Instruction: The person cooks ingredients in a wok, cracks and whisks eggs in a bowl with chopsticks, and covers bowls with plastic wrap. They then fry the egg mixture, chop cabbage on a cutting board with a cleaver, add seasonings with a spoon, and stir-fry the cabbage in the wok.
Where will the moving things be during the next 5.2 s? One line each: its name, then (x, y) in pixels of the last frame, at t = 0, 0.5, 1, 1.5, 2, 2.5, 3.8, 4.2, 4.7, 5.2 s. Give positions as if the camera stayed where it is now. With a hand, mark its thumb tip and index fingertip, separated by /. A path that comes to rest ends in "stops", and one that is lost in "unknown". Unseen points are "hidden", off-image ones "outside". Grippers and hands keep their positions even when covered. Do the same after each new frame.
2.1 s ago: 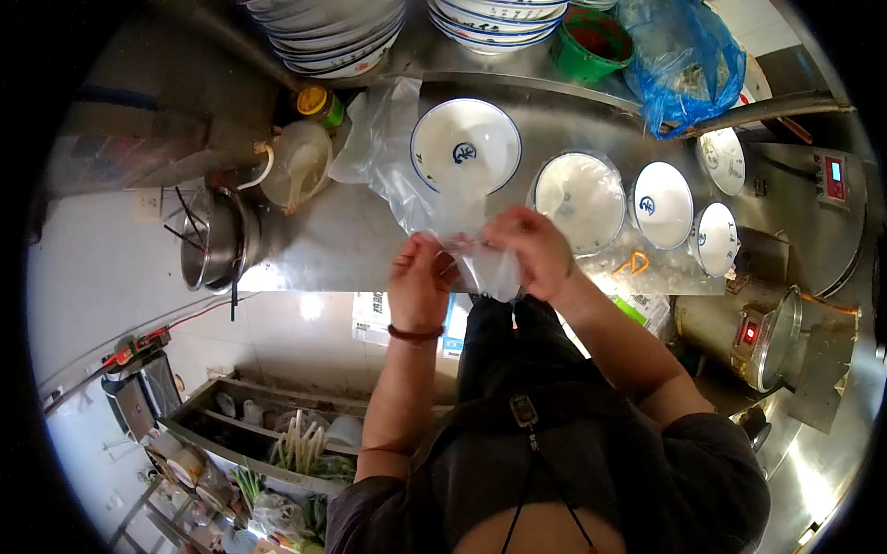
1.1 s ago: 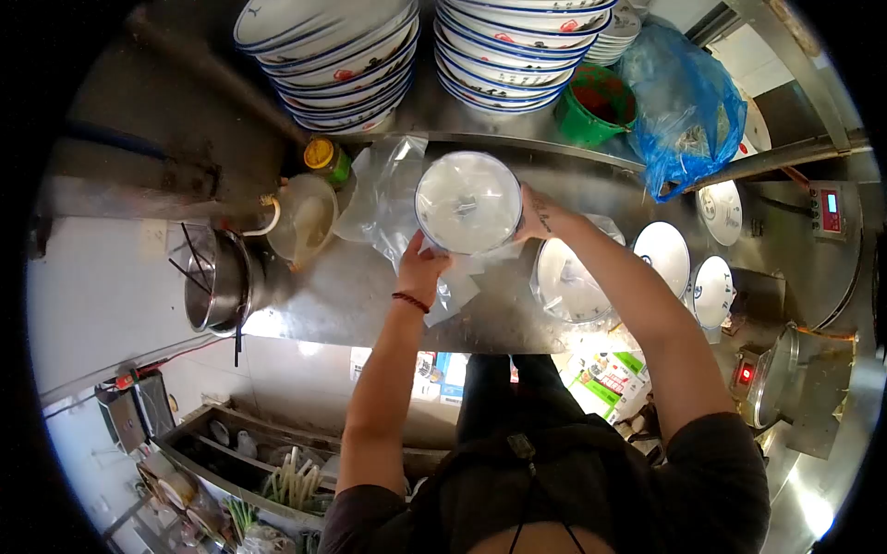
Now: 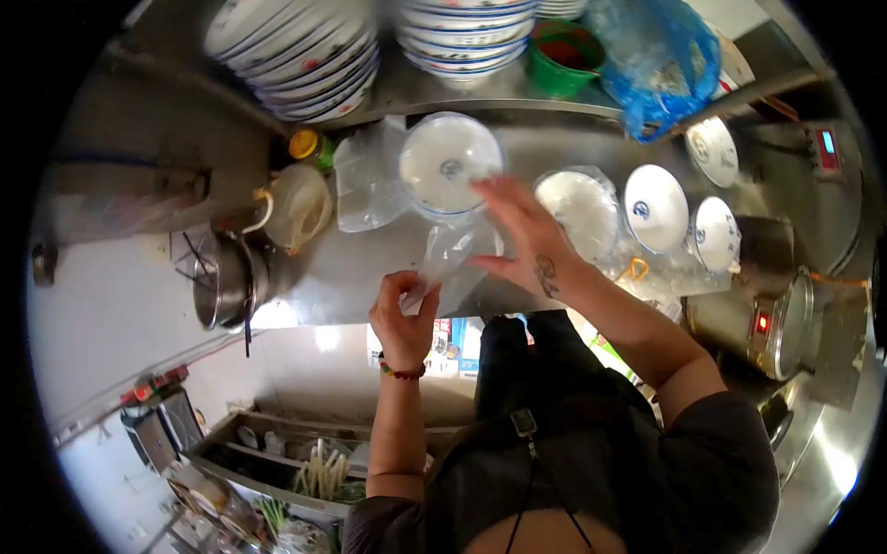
clear plastic bag: (452, 256) (673, 234) (692, 249) (660, 217) (656, 211) (656, 211) (656, 211) (656, 211) (656, 211) hidden
clear plastic bag: (369, 175) (369, 175) (369, 175) (369, 175) (369, 175) (382, 185) (728, 237) (711, 243) (735, 246) (706, 225)
left hand: (433, 285)/(415, 279) (655, 286)/(662, 253) (655, 233)/(667, 225) (647, 195)/(633, 182) (632, 175)/(644, 162) (366, 146)/(369, 137) (723, 206)/(727, 203) (705, 213)/(699, 206) (725, 258)/(739, 248) (703, 281)/(725, 250)
right hand: (478, 250)/(475, 203) (665, 279)/(669, 281) (705, 278)/(706, 270) (667, 251)/(660, 233) (670, 269)/(690, 253) (651, 215)/(654, 181) (734, 276)/(752, 257) (719, 270)/(716, 254) (698, 341)/(715, 333) (736, 491)/(745, 498)

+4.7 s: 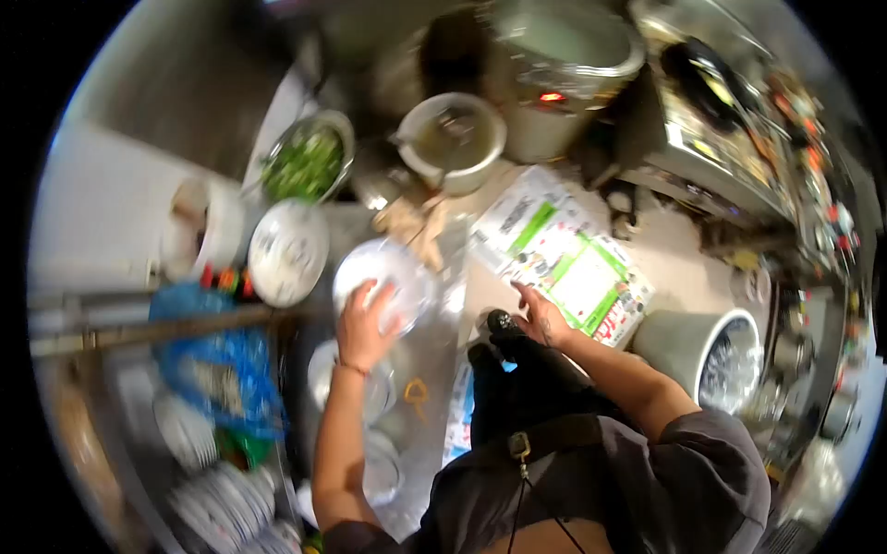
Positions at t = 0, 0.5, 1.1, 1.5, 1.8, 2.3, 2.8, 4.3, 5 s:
long steel ladle with wooden handle: hidden (771, 127) (779, 116) (759, 101) (780, 118) hidden hidden hidden hidden
fried egg mixture: hidden (750, 91) (770, 96) (750, 81) (763, 91) hidden hidden hidden hidden
left hand: (393, 313)/(382, 280) (431, 325)/(397, 274) (549, 299)/(532, 285) (536, 255)/(525, 245) (509, 279)/(503, 271) (583, 191)/(583, 186) (656, 233)/(654, 231) (780, 280)/(781, 284) (803, 346)/(801, 353)
right hand: (517, 318)/(516, 282) (773, 188)/(788, 178) (775, 154)/(772, 148) (755, 133)/(751, 131) (772, 143)/(771, 141) (784, 261)/(794, 255) (738, 467)/(737, 471) (816, 211)/(814, 208) (798, 421)/(783, 428)

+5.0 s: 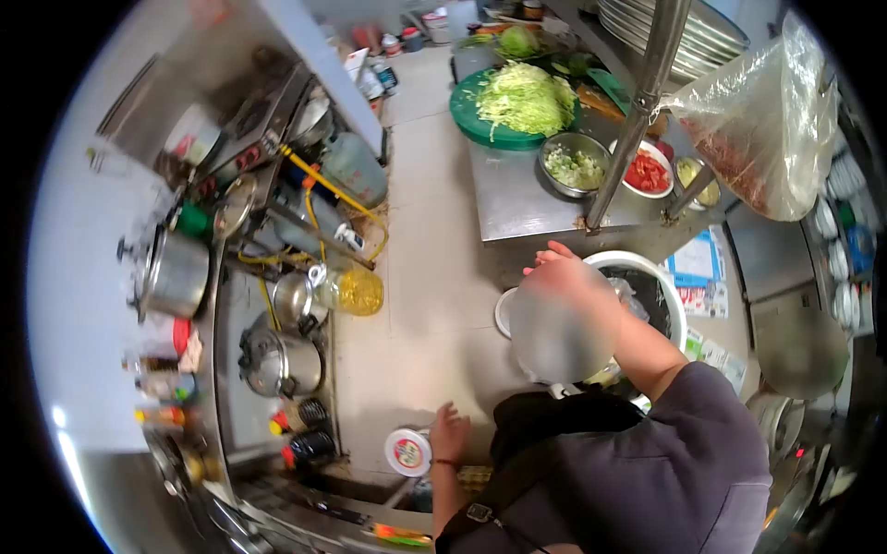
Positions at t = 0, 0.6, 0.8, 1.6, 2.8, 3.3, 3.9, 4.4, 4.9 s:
long steel ladle with wooden handle: hidden hidden hidden hidden (738, 552) (738, 552) outside outside outside
large bunch of shredded cabbage: (525, 98) (525, 98) (524, 87) (527, 65) (726, 544) outside stops
left hand: (468, 418)/(453, 404) (445, 152)/(442, 123) (490, 93)/(494, 60) (503, 70)/(525, 50) (741, 532)/(772, 528) outside outside outside outside
right hand: (544, 257)/(552, 245) (518, 112)/(542, 125) (535, 97)/(567, 114) (509, 70)/(546, 63) (727, 549)/outside outside outside outside outside

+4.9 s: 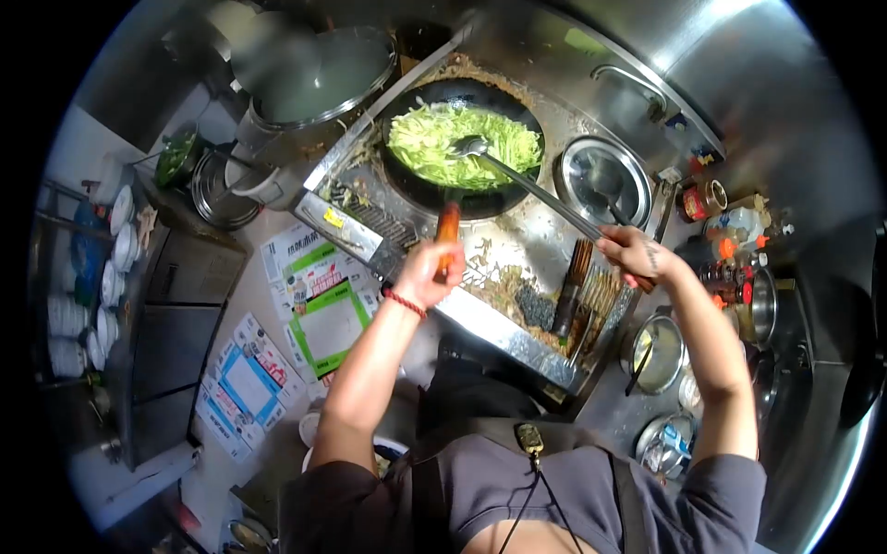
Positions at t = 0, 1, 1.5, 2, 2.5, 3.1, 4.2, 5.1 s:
large bunch of shredded cabbage: (462, 145) (483, 165) stops
left hand: (457, 244)/(454, 248) (446, 537)/(440, 532) outside outside outside outside outside outside
right hand: (602, 242)/(598, 241) (472, 392)/(469, 370) outside outside outside outside outside outside

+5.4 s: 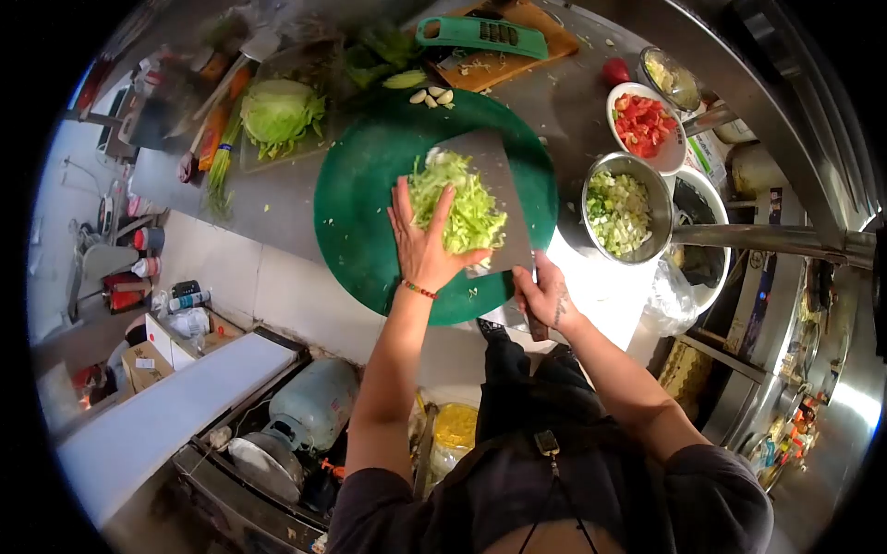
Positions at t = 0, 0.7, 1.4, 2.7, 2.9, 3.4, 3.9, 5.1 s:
long steel ladle with wooden handle: hidden hidden (854, 376) hidden hidden hidden hidden (851, 336)
small bunch of shredded cabbage: (457, 205) (571, 281) (852, 387) hidden hidden hidden hidden hidden
cleaver with wooden handle: (496, 208) (506, 268) (820, 357) (859, 320) (839, 320) (717, 358) (471, 201) hidden
left hand: (488, 253)/(452, 188) (503, 260)/(480, 231) (827, 353)/(840, 339) (787, 332)/(783, 323) (709, 392)/(701, 378) (535, 368)/(518, 356) (399, 243)/(398, 238) (818, 298)/(817, 300)
right hand: (517, 269)/(519, 268) (514, 321)/(509, 316) (807, 376)/(808, 370) (856, 343)/(856, 342) (842, 349)/(842, 343) (745, 380)/(739, 374) (539, 267)/(514, 241) (832, 342)/(835, 343)

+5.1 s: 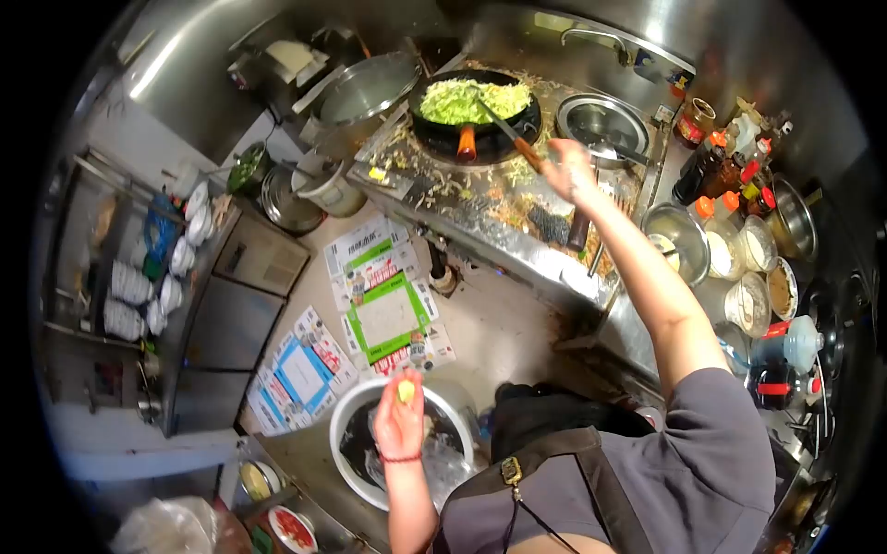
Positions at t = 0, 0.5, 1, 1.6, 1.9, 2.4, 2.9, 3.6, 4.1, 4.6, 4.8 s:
long steel ladle with wooden handle: (510, 132) (491, 71) (479, 119) (514, 85) (467, 105) (492, 150) (486, 101) (707, 112) (745, 247) (740, 254) (739, 255)
large bunch of shredded cabbage: (474, 101) (464, 96) (464, 100) (451, 97) (461, 99) (456, 115) (461, 107) (481, 99) stops
left hand: (388, 389)/(398, 378) (425, 87)/(417, 92) (471, 138)/(468, 142) (414, 136)/(411, 140) (441, 140)/(438, 142) (403, 143)/(401, 145) (426, 131)/(424, 135) (636, 199)/(637, 188) (689, 288)/(695, 278) (683, 283)/(688, 277) (684, 279)/(689, 276)
right hand: (546, 163)/(551, 141) (530, 107)/(536, 99) (513, 170)/(514, 148) (560, 118)/(562, 107) (477, 145)/(491, 147) (536, 188)/(528, 156) (506, 162)/(515, 154) (744, 270)/(745, 270) (763, 327)/(762, 325) (775, 324)/(768, 322) (773, 316)/(768, 315)

